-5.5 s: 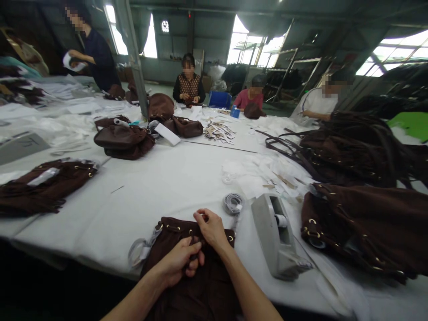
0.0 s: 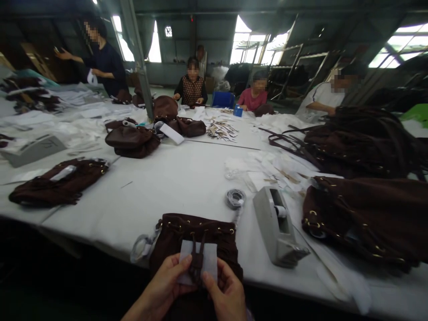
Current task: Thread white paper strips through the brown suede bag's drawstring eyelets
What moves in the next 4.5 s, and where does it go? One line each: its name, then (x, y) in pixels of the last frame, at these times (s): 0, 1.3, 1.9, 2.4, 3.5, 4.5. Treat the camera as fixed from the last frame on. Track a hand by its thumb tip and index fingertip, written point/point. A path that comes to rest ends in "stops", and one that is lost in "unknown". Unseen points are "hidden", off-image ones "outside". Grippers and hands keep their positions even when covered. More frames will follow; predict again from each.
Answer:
white paper strip: (199, 262) (194, 260) (188, 265) (187, 260) (185, 257) (186, 262)
left hand: (194, 254)/(201, 259) (197, 258)/(194, 261) (193, 253)/(192, 257) (191, 252)/(193, 252) (186, 262)/(186, 245) (188, 267)/(187, 245)
right hand: (205, 269)/(208, 257) (197, 280)/(186, 274) (192, 250)/(191, 257) (189, 244)/(191, 254) (188, 246)/(189, 250) (189, 241)/(191, 250)

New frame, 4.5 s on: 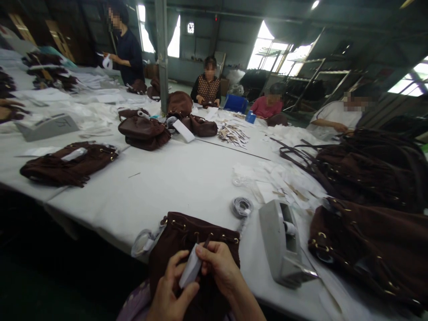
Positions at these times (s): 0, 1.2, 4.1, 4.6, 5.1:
left hand: (193, 272)/(192, 248) (197, 252)/(202, 267) unknown
right hand: (196, 245)/(195, 254) (202, 236)/(199, 246) (316, 264)/(305, 266) (332, 285)/(323, 287) (303, 296)/(302, 313)

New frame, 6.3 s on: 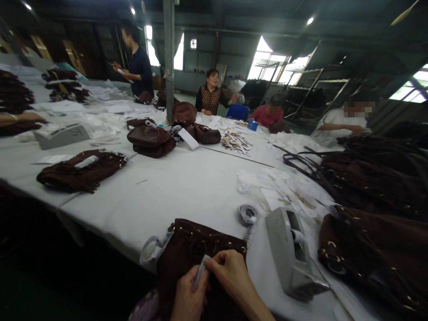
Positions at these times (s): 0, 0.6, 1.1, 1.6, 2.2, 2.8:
left hand: (209, 267)/(209, 283) (208, 260)/(211, 275) (208, 261)/(209, 283) (209, 262)/(208, 281) (210, 267)/(208, 282) (198, 265)/(199, 271)
right hand: (208, 258)/(213, 267) (213, 261)/(216, 257) (216, 262)/(209, 247) (202, 256)/(200, 251) (203, 262)/(201, 267) (200, 258)/(202, 265)

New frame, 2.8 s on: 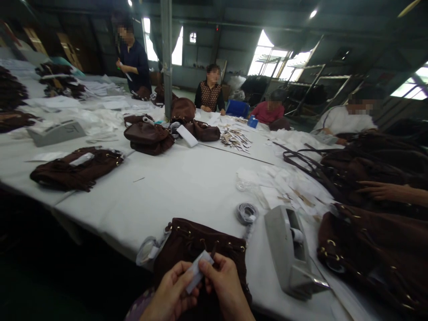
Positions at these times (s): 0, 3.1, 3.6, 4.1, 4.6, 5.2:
left hand: (195, 266)/(196, 271) (200, 276)/(195, 272) (198, 273)/(194, 272) (196, 272)/(194, 272) (197, 271)/(195, 270) (196, 263)/(191, 264)
right hand: (197, 257)/(200, 264) (289, 307)/(284, 310) (199, 272)/(199, 285) (195, 266)/(197, 281) (198, 263)/(200, 266) (208, 271)/(206, 264)

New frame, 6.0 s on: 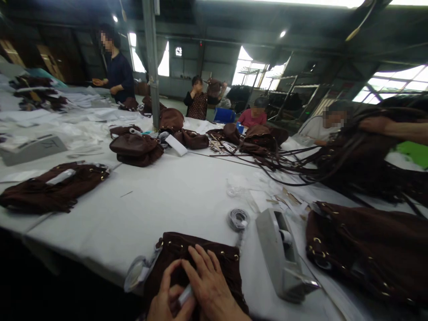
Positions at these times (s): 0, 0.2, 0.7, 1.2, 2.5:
brown suede fringed drawstring bag: (195, 275) (197, 276) (196, 272) (196, 272) (188, 246)
white paper strip: (185, 294) (187, 287) (187, 287) (186, 290) (180, 220)
coiled strap wrapped in white paper: (238, 219) (238, 219) (234, 218) (210, 235) hidden
left hand: (191, 292)/(177, 260) (175, 272)/(174, 255) (161, 240)/(157, 229) (172, 244)/(174, 239) (170, 201)/(168, 194)
right hand: (198, 288)/(186, 262) (238, 250)/(237, 230) (240, 221)/(240, 222) (222, 234)/(214, 224) (217, 217)/(218, 202)

